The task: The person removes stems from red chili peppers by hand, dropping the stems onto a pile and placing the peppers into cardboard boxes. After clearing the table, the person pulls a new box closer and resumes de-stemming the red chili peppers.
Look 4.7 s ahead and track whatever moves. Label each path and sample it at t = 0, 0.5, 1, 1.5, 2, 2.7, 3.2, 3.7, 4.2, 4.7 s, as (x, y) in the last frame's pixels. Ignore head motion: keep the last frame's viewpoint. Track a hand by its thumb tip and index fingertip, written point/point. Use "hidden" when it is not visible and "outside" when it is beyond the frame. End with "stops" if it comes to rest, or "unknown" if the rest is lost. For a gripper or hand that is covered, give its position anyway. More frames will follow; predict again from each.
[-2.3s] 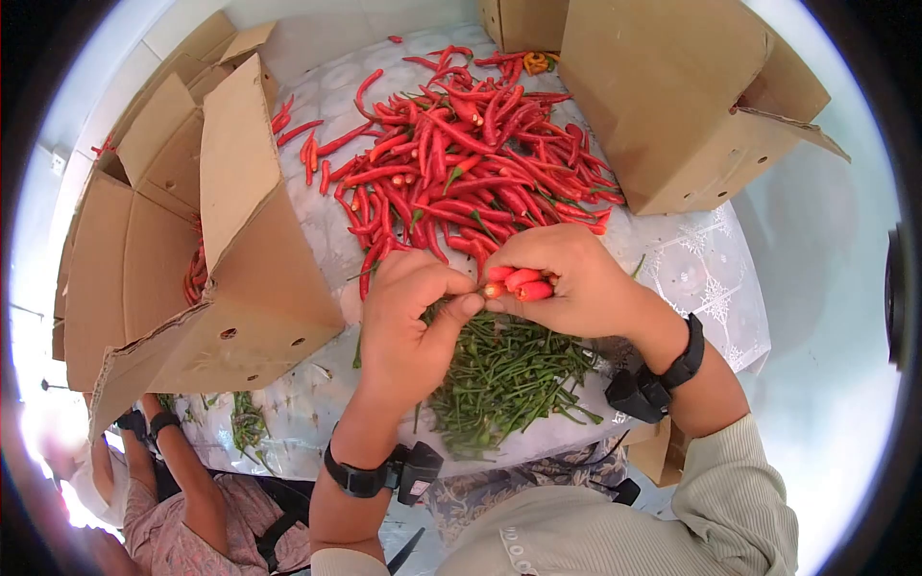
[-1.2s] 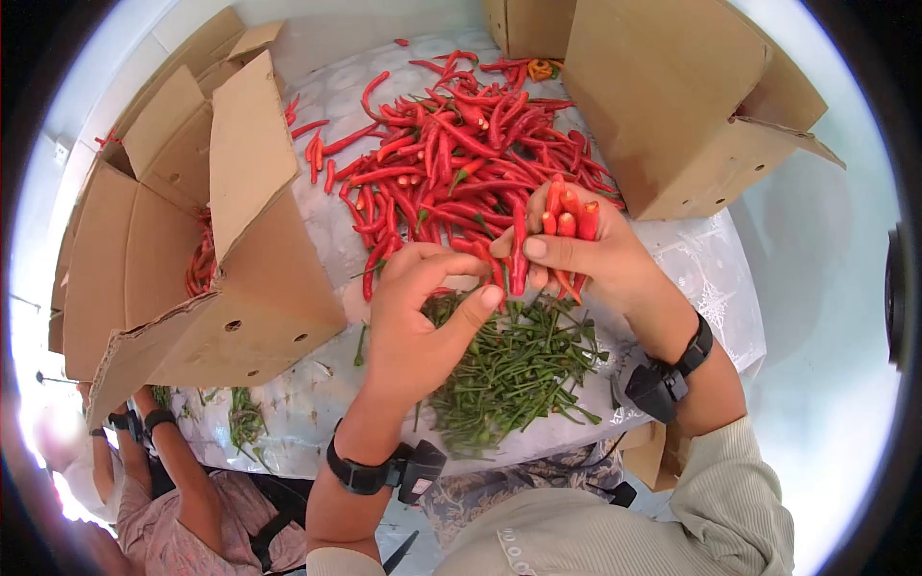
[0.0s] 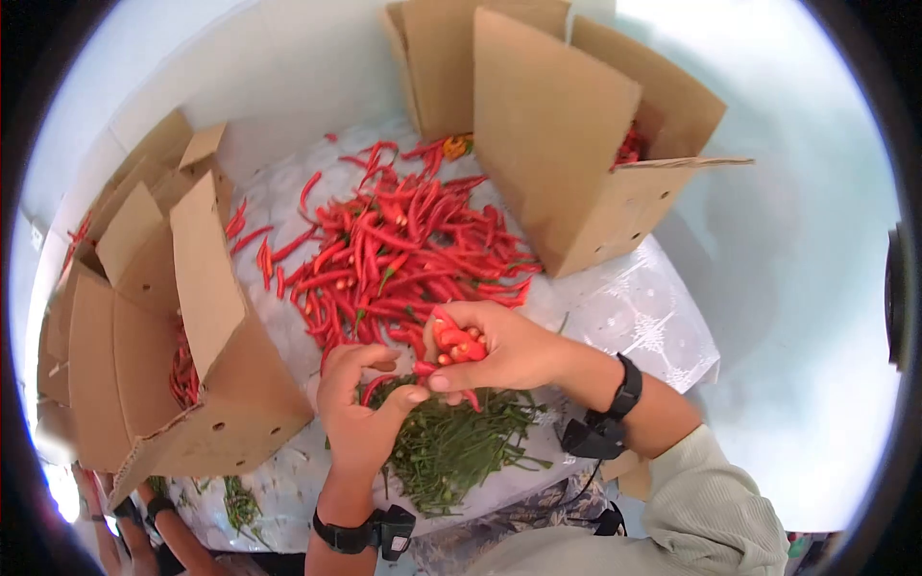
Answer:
bunch of red chili peppers: (457, 343) (811, 76) (629, 96) hidden hidden hidden hidden hidden hidden hidden
bunch of red chili peppers: hidden hidden hidden hidden (410, 276) (434, 363) (420, 364) (445, 301) (462, 296) (434, 323)
thin curved red chili pepper: (375, 384) (362, 380) (351, 376) (341, 372) (372, 384) (365, 386) hidden hidden hidden hidden
left hand: (423, 387)/(391, 359) (401, 372)/(379, 360) (398, 365)/(381, 356) (360, 357)/(348, 342) (397, 363)/(385, 353) (393, 365)/(388, 359) (397, 367)/(390, 361) (373, 364)/(367, 356) (364, 362)/(357, 353) (403, 364)/(389, 355)
right hand: (433, 391)/(435, 362) (795, 39)/(774, 16) (600, 41)/(615, 29) (406, 320)/(407, 298) (432, 305)/(442, 297) (409, 374)/(393, 350) (416, 366)/(414, 352) (434, 306)/(427, 292) (429, 305)/(440, 304) (414, 339)/(412, 331)

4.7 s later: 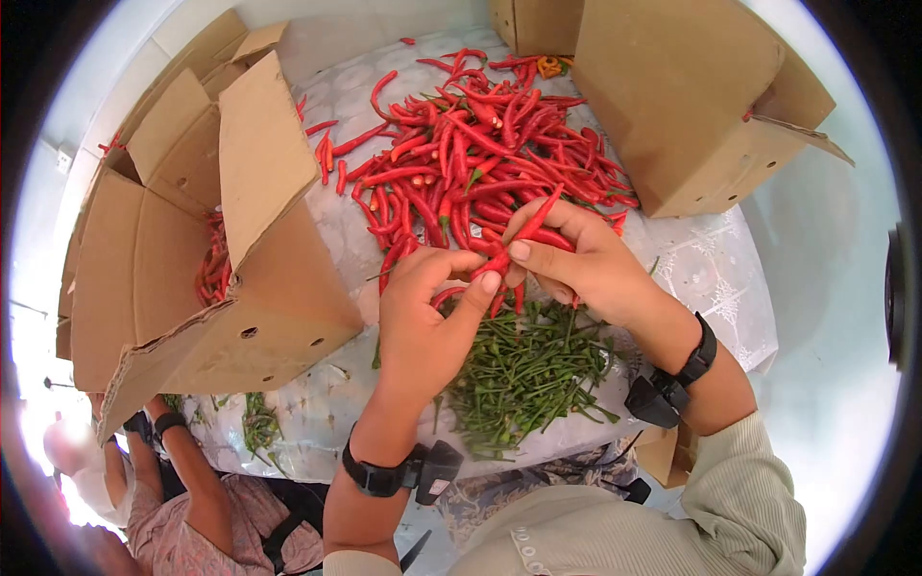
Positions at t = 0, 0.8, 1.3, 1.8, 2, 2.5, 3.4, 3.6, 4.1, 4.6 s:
bunch of red chili peppers: (539, 235) (547, 226) (523, 281) (516, 271) (516, 271) (563, 222) (530, 282) (532, 290) (563, 226) (499, 255)
left hand: (492, 278)/(474, 266) (432, 274)/(415, 264) (446, 295)/(432, 293) (491, 287)/(474, 250) (492, 293)/(479, 248) (412, 278)/(399, 252) (483, 272)/(475, 278) (484, 278)/(472, 284) (448, 274)/(453, 289) (443, 287)/(445, 265)
right hand: (514, 249)/(508, 241) (520, 234)/(517, 218) (500, 291)/(515, 277) (497, 304)/(509, 263) (505, 298)/(521, 264) (531, 206)/(526, 232) (495, 299)/(501, 266) (500, 305)/(503, 279) (527, 217)/(528, 219) (489, 272)/(511, 245)

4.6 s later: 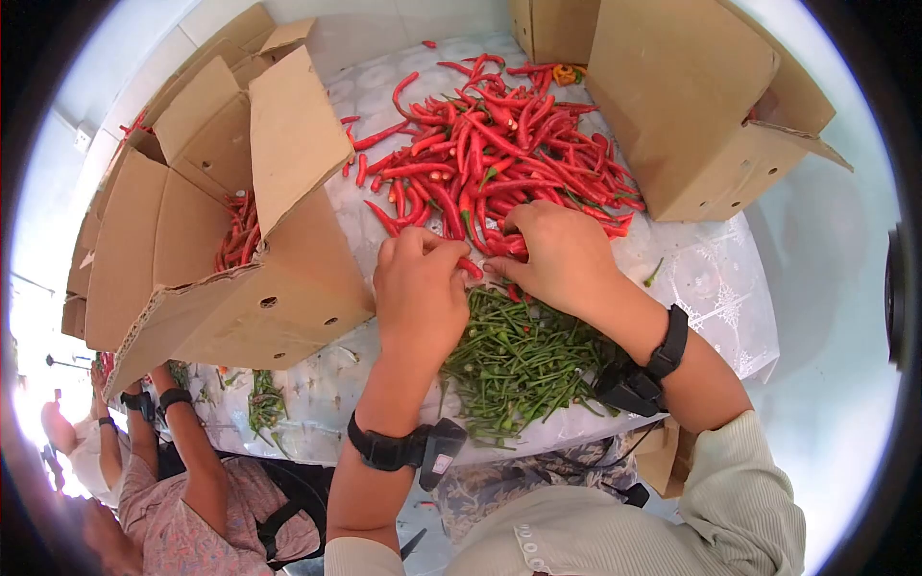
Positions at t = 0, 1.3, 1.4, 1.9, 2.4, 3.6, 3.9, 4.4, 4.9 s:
bunch of red chili peppers: (510, 248) (545, 216) (553, 210) (530, 248) hidden hidden hidden hidden hidden
bunch of red chili peppers: hidden hidden hidden hidden hidden hidden hidden (537, 190) (523, 225)
left hand: (455, 276)/(458, 254) (469, 247)/(459, 231) (471, 247)/(460, 233) (508, 276)/(487, 270) (487, 251)/(473, 267) (455, 243)/(444, 239) (460, 244)/(448, 240) (450, 242)/(444, 237) (465, 249)/(458, 242)
right hand: (500, 263)/(522, 239) (509, 214)/(514, 199) (519, 201)/(525, 187) (501, 261)/(496, 246) unknown

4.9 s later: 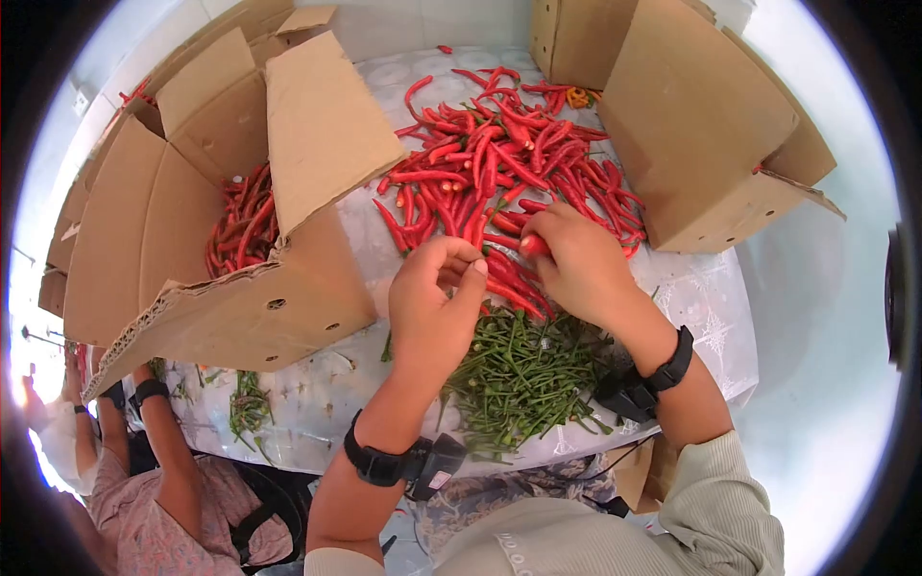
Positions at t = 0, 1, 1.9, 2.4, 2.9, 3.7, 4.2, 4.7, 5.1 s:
bunch of red chili peppers: (534, 245) (553, 280) (564, 278) (616, 205) (582, 230) (639, 197) (596, 246) (601, 223) (574, 261)
left hand: (479, 264)/(472, 256) (503, 275)/(499, 268) (521, 294)/(523, 296) (527, 333)/(530, 319) (520, 309)/(521, 298) (510, 298)/(511, 290) (501, 287)/(499, 280) stops
right hand: (530, 255)/(535, 237) (541, 280)/(537, 255) (538, 295)/(535, 292) (587, 213)/(581, 209) (559, 241)/(570, 222) (604, 192)/(606, 185) (580, 259)/(607, 244) (577, 237)/(594, 229) (579, 268)/(578, 253)

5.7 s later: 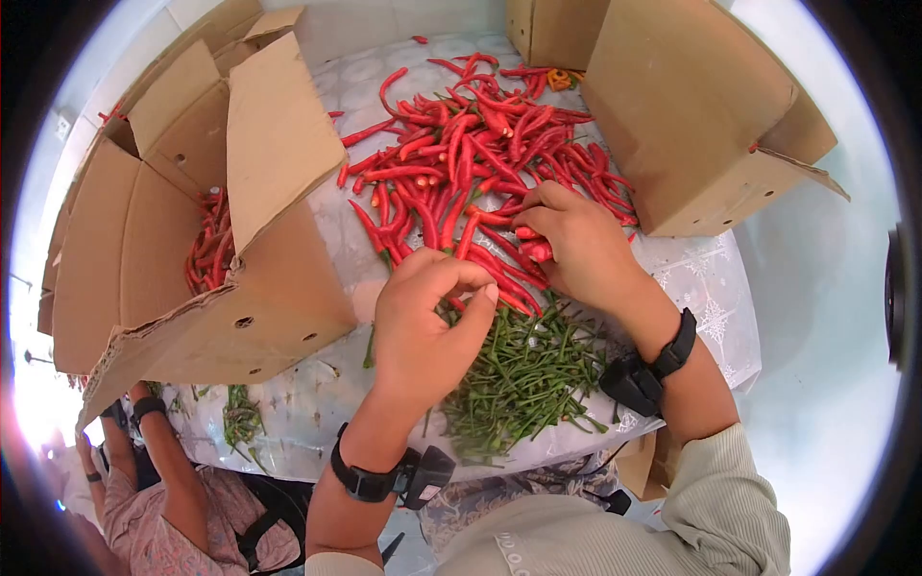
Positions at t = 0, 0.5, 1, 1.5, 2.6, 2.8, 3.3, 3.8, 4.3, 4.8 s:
bunch of red chili peppers: (534, 243) (547, 279) (543, 277) (548, 282) (565, 249) (561, 256) (598, 222) (537, 248) (585, 216) (583, 220)
orange-red chili pepper: hidden hidden hidden hidden hidden hidden (523, 297) (334, 316) hidden hidden
left hand: (488, 291)/(485, 285) (511, 303)/(486, 259) (497, 285)/(493, 271) (496, 294)/(485, 283) (492, 283)/(479, 274) (496, 291)/(474, 277) (505, 319)/(492, 303) (335, 381)/(276, 399) (282, 369)/(232, 372) (484, 273)/(482, 265)
right hand: (542, 252)/(524, 222) (518, 295)/(519, 262) (513, 294)/(521, 256) (505, 326)/(520, 293) (547, 210)/(520, 207) (538, 226)/(524, 222) (588, 183)/(578, 177) (527, 266)/(545, 246) (549, 233)/(554, 237) (547, 236)/(552, 230)

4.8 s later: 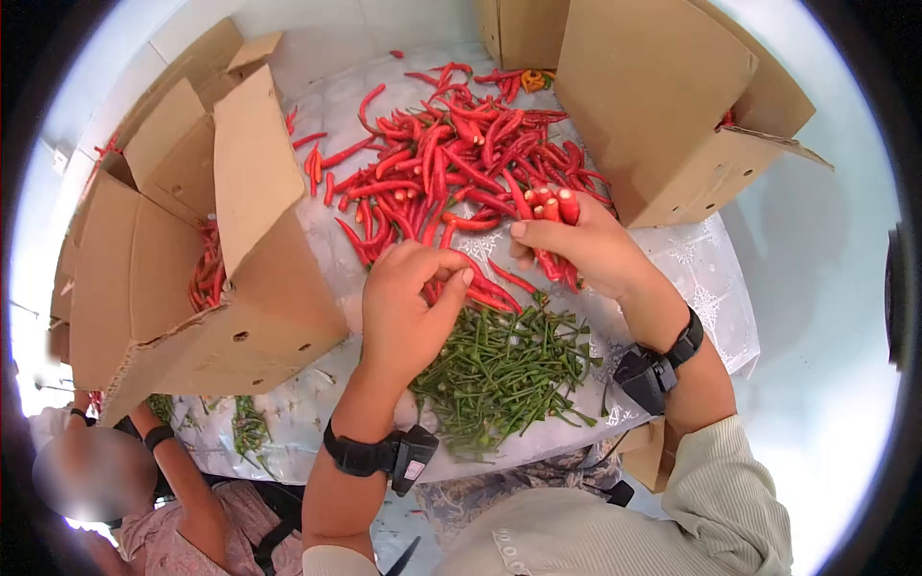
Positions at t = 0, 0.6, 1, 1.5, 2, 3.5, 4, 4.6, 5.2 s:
bunch of red chili peppers: (550, 219) (544, 219) (530, 232) (523, 239) (503, 247) (510, 254) (521, 269) (546, 247) (513, 267)
left hand: (459, 278)/(456, 270) (485, 286)/(470, 270) (485, 283)/(470, 280) (474, 291)/(473, 283) (396, 265)/(387, 245) (454, 270)/(442, 261) (472, 289)/(461, 284) (458, 291)/(451, 289) (453, 279)/(443, 279)
right hand: (515, 238)/(521, 232) (501, 223)/(502, 221) (484, 255)/(488, 234) (491, 246)/(484, 235) (479, 272)/(498, 249) (484, 289)/(492, 258) (496, 304)/(495, 275) (528, 295)/(516, 264) (509, 289)/(515, 258)

